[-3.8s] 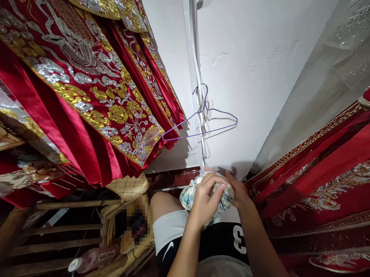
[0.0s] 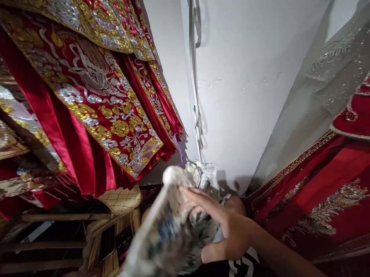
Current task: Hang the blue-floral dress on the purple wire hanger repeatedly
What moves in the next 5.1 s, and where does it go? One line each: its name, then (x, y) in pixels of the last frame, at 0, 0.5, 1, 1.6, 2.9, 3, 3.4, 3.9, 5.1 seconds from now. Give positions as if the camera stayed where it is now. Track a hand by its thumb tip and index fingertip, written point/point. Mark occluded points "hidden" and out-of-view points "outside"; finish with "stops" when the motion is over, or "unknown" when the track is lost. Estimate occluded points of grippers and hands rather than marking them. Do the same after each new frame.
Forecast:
blue floral dress: (176, 223) (192, 166) (193, 177) (193, 176) (201, 169) (200, 169) (200, 170) (200, 171) (211, 202)
right hand: (204, 266)/(187, 190) (220, 205)/(209, 199) (205, 199)/(212, 207) (205, 202)/(208, 207) (201, 205)/(206, 216) (202, 199)/(205, 211) (198, 141)/(195, 148) (198, 152)/(198, 159) (223, 178)/(209, 191)

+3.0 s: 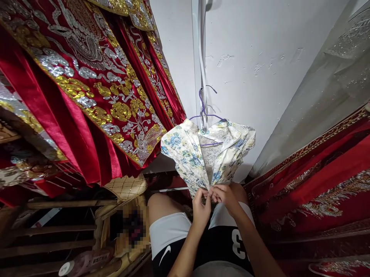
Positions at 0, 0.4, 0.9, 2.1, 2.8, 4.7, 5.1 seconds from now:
blue floral dress: (206, 156) (208, 157) (209, 157) (220, 188) (205, 181) (208, 165) (215, 152)
purple wire hanger: (204, 124) (204, 124) (204, 124) (204, 124) (204, 124) (204, 124) (181, 117)
left hand: (209, 193)/(209, 198) (221, 195)/(221, 198) (202, 132)/(203, 134) (239, 198)/(241, 201) (190, 182)/(179, 191) (153, 137)/(167, 134) (169, 135)/(165, 124)
right hand: (209, 185)/(212, 196) (207, 127)/(204, 134) (207, 138)/(207, 146) (232, 165)/(216, 178) (217, 150)/(210, 137) (252, 130)/(240, 133) (282, 109)/(248, 117)

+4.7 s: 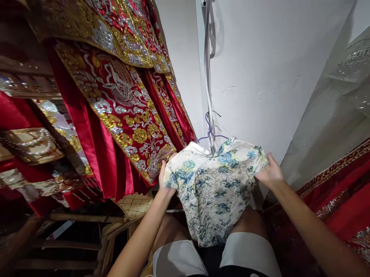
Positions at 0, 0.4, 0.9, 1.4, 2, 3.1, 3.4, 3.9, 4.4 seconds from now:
blue floral dress: (215, 185) (220, 172) (171, 237) (212, 175) (207, 178) (208, 180) (208, 181) (215, 173) (211, 176)
purple wire hanger: (211, 142) (189, 138) (172, 197) (229, 134) (213, 143) stops
left hand: (163, 156)/(176, 152) (178, 154)/(174, 144) (193, 153)/(206, 162) (189, 166)/(199, 167) (211, 205)/(204, 192) (214, 207)/(207, 197) (187, 202)/(178, 199) (215, 214)/(217, 215) (217, 221)/(219, 222)
right hand: (260, 149)/(248, 152) (281, 135)/(249, 141) (216, 202)/(207, 174) (253, 158)/(253, 143) (217, 204)/(219, 205) (217, 209)/(220, 214) (222, 211)/(223, 216) (221, 203)/(220, 207) (228, 147)/(227, 150)

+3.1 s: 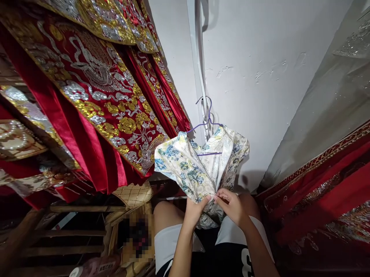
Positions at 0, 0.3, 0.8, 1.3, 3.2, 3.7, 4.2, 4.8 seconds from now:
blue floral dress: (203, 169) (204, 170) (211, 162) (206, 165) (222, 167) (204, 213) (214, 210) (201, 179)
left hand: (209, 194)/(202, 185) (184, 190)/(174, 188) (210, 200)/(212, 201) (212, 206)/(215, 208) (186, 174)/(185, 174) (215, 206)/(220, 213) (204, 185)/(213, 173) (177, 187)/(174, 192)
right hand: (212, 196)/(215, 200) (217, 198)/(218, 202) (216, 190)/(215, 194) (223, 135)/(223, 138) (217, 185)/(222, 194) (217, 188)/(202, 197) (203, 188)/(206, 195) (217, 146)/(210, 136)

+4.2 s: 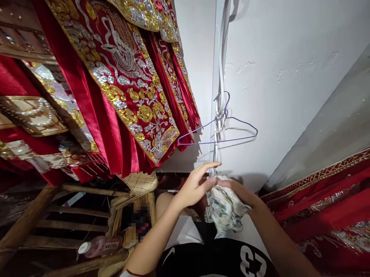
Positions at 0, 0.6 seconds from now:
blue floral dress: (224, 206) (209, 175)
left hand: (218, 181)/(225, 170) (185, 181)/(181, 185)
right hand: (214, 184)/(216, 191) (228, 145)/(221, 134)

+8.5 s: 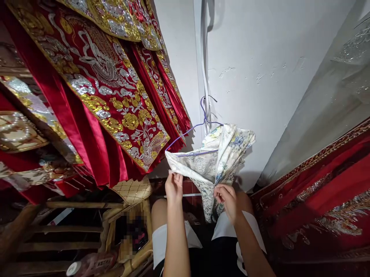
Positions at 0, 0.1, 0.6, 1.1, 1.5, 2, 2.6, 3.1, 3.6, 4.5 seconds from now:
blue floral dress: (215, 160) (217, 162) (219, 185) (225, 186) (197, 181) (205, 180) (204, 178) (211, 176) (214, 168) (207, 166)
purple wire hanger: (202, 131) (202, 131) (202, 131) (202, 131) (202, 131) (202, 131) (216, 131) (214, 130) (211, 129) (210, 129)
left hand: (173, 167)/(173, 169) (182, 170)/(182, 171) (216, 189)/(216, 192) (216, 188)/(210, 186) (188, 172)/(173, 178) (172, 168)/(171, 169) (179, 138)/(186, 138) (190, 136)/(190, 141) (189, 135)/(189, 140) (163, 159)/(162, 166)
right hand: (217, 187)/(216, 195) (219, 189)/(219, 197) (219, 174)/(210, 179) (223, 165)/(226, 161) (218, 152)/(208, 141) (229, 156)/(224, 154) (223, 157)/(220, 158) (240, 150)/(250, 127) (245, 129)/(247, 131) (246, 139)/(246, 141)

